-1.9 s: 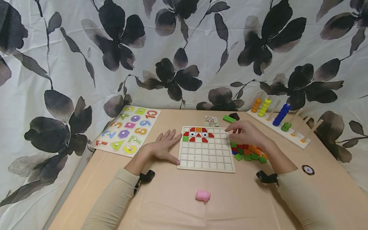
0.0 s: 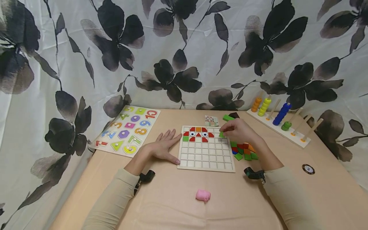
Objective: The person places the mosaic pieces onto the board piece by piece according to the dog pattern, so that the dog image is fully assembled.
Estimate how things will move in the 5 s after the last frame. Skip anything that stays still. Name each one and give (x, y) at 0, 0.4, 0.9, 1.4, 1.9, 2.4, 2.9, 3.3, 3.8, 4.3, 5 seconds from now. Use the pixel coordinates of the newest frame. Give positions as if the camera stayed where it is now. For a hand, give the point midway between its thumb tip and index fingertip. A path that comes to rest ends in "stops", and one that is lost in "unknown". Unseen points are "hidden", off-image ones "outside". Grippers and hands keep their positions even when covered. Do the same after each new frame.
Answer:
green square tile: (222, 135) (212, 139) stops
red quarter-circle tile: (246, 146) (246, 146) (246, 146) (246, 146) (246, 146) (246, 146) (245, 145) (235, 138) (192, 140) (185, 145) (184, 145)
right hand: (222, 133) (211, 137) (210, 139) (210, 141) (233, 132) (242, 143) (244, 146) (234, 137) (191, 140) (184, 144) (183, 146)

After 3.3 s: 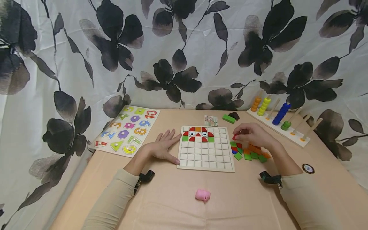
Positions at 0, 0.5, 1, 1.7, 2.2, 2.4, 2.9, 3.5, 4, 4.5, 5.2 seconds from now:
red quarter-circle tile: (235, 137) (192, 140) (184, 144) stops
red quarter-circle tile: (239, 146) (239, 146) (239, 146) (239, 146) (239, 146) (239, 146) (239, 146) (239, 146) (220, 131) (193, 137) (191, 144)
right hand: (234, 136) (191, 140) (184, 144) (183, 146) (208, 138) (222, 137) (239, 147) (239, 147) (219, 133) (192, 137) (189, 145)

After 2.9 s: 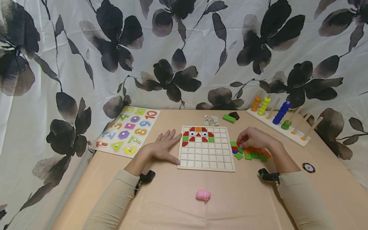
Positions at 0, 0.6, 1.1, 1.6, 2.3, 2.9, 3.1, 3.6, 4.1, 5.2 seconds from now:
red quarter-circle tile: (239, 146) (239, 145) (219, 130) (193, 137) (191, 144) stops
orange square tile: (252, 143) (252, 143) (252, 143) (252, 143) (252, 143) (252, 143) (252, 143) (252, 143) (252, 142) (211, 134)
right hand: (239, 146) (239, 147) (219, 132) (192, 137) (189, 144) (190, 146) (196, 141) (238, 136) (251, 142) (210, 133)

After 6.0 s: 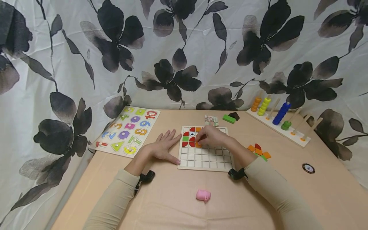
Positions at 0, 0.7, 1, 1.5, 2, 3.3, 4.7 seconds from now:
red quarter-circle tile: (235, 149) (235, 149) (235, 149) (234, 148) (238, 145) (205, 143) (205, 144)
right hand: (196, 144) (205, 139) (227, 131) (234, 147) (238, 147) (203, 144) (246, 134)

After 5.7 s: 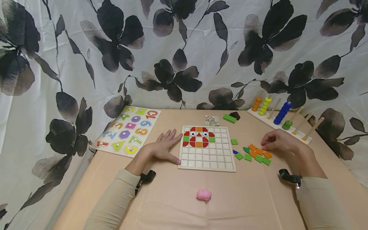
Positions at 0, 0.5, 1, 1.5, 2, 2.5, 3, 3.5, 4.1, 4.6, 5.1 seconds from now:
red quarter-circle tile: (263, 144) (238, 135) (213, 144) stops
green square tile: (259, 158) (259, 158) (259, 158) (259, 158) (259, 158) (259, 158) (259, 158) (260, 157) (257, 157) (255, 156) (236, 145)
right hand: (263, 147) (238, 135) (213, 143) (211, 145) (212, 147) (220, 142) (250, 145) (260, 157) (258, 159) (256, 158) (236, 145)

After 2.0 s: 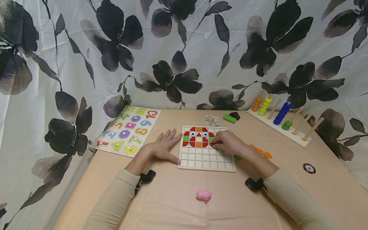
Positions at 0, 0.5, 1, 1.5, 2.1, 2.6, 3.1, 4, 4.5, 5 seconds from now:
green square tile: (259, 159) (259, 159) (259, 159) (259, 158) (256, 158) (254, 157) (235, 146) (199, 150) stops
right hand: (211, 147) (220, 142) (249, 146) (260, 158) (258, 160) (255, 159) (235, 146) (196, 150) (202, 148) (242, 139)

